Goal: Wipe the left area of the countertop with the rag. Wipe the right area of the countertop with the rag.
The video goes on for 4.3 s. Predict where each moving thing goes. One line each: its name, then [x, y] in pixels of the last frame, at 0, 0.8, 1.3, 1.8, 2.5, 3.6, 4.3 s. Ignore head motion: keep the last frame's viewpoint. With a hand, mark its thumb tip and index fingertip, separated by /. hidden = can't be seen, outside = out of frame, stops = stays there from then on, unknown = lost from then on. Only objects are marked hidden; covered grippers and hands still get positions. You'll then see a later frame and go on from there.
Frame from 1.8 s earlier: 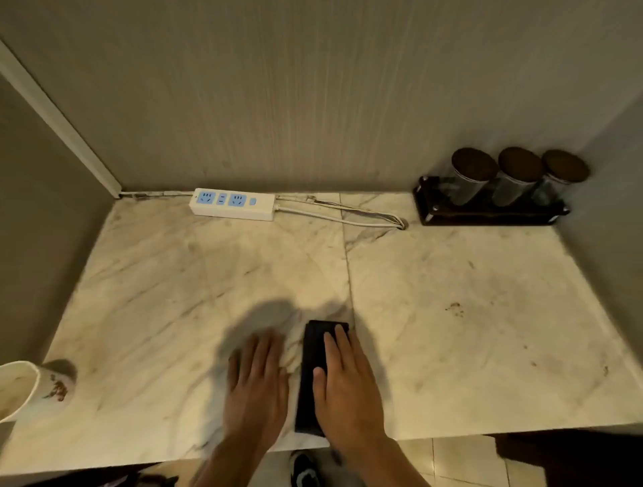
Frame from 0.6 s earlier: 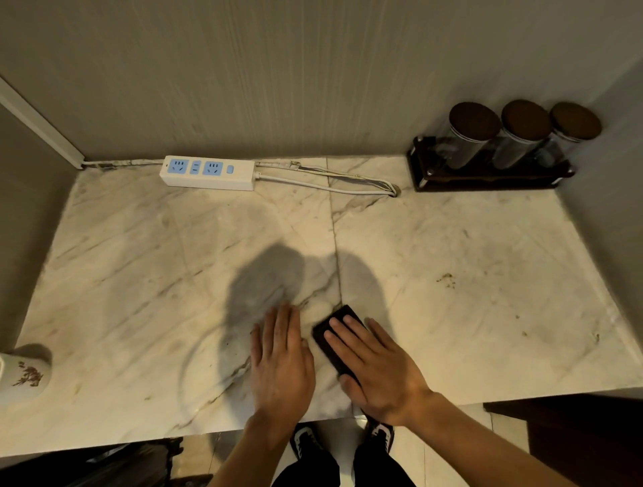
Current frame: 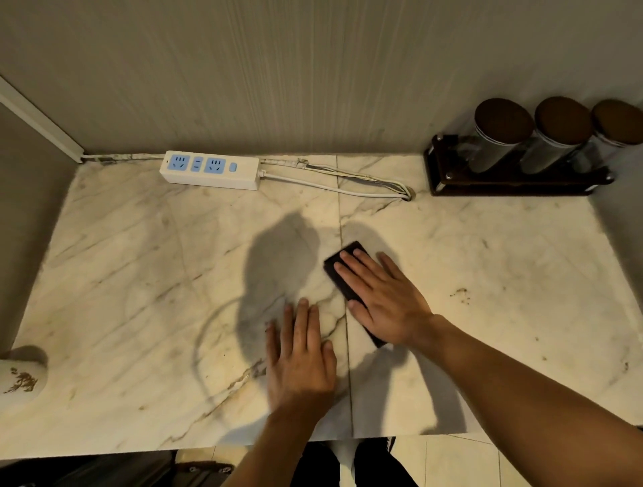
black folded rag: [368, 293] [381, 240] [398, 280] [402, 354] [442, 378] [438, 250] [453, 250]
left hand: [325, 342]/[310, 310] [326, 346]/[313, 310] [325, 345]/[310, 312] [328, 343]/[310, 308] [370, 323]/[349, 291] stops
right hand: [350, 299]/[342, 262] [361, 229]/[382, 201] [377, 269]/[413, 246] [380, 339]/[415, 311] [425, 387]/[411, 339] [416, 253]/[417, 216] [436, 235]/[470, 216]

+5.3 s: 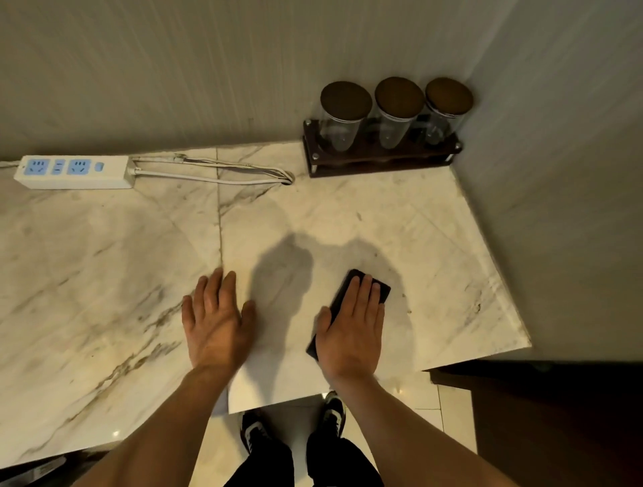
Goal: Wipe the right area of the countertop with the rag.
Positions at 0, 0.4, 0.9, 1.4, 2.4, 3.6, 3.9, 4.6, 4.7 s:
black folded rag: [348, 319] [367, 338] [378, 303] [373, 249] [381, 214] [410, 324] [430, 329] [429, 261] [426, 251]
left hand: [247, 300]/[228, 273] [282, 288]/[267, 258] [305, 282]/[286, 258] [305, 285]/[285, 264] [304, 289]/[283, 265] [310, 281]/[295, 249] [354, 284]/[340, 258] [364, 286]/[348, 265] [364, 286]/[348, 264]
right hand: [329, 307]/[361, 278] [346, 342]/[350, 297] [364, 316]/[348, 275] [357, 257]/[345, 219] [365, 201]/[393, 183] [393, 310]/[424, 281] [408, 326]/[416, 285] [409, 269]/[401, 230] [407, 259]/[399, 221]

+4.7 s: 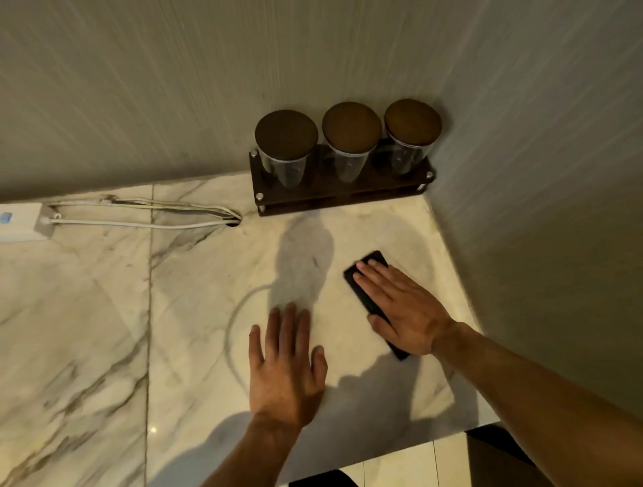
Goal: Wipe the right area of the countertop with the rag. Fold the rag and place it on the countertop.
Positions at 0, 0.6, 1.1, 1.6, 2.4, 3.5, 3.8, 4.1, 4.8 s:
black folded rag: [390, 303] [379, 251] [391, 243] [410, 271] [438, 355] [456, 466] outside outside outside
left hand: [316, 350]/[302, 319] [318, 348]/[302, 318] [316, 351]/[302, 318] [316, 349]/[302, 316] [316, 350]/[299, 314] [281, 463]/[266, 403] [279, 470]/[284, 425] outside outside
right hand: [369, 313]/[359, 268] [359, 253]/[362, 215] [378, 231]/[401, 205] [398, 257]/[426, 232] [425, 338]/[458, 312] [465, 461]/[471, 435] outside outside [157, 478]/[140, 452]

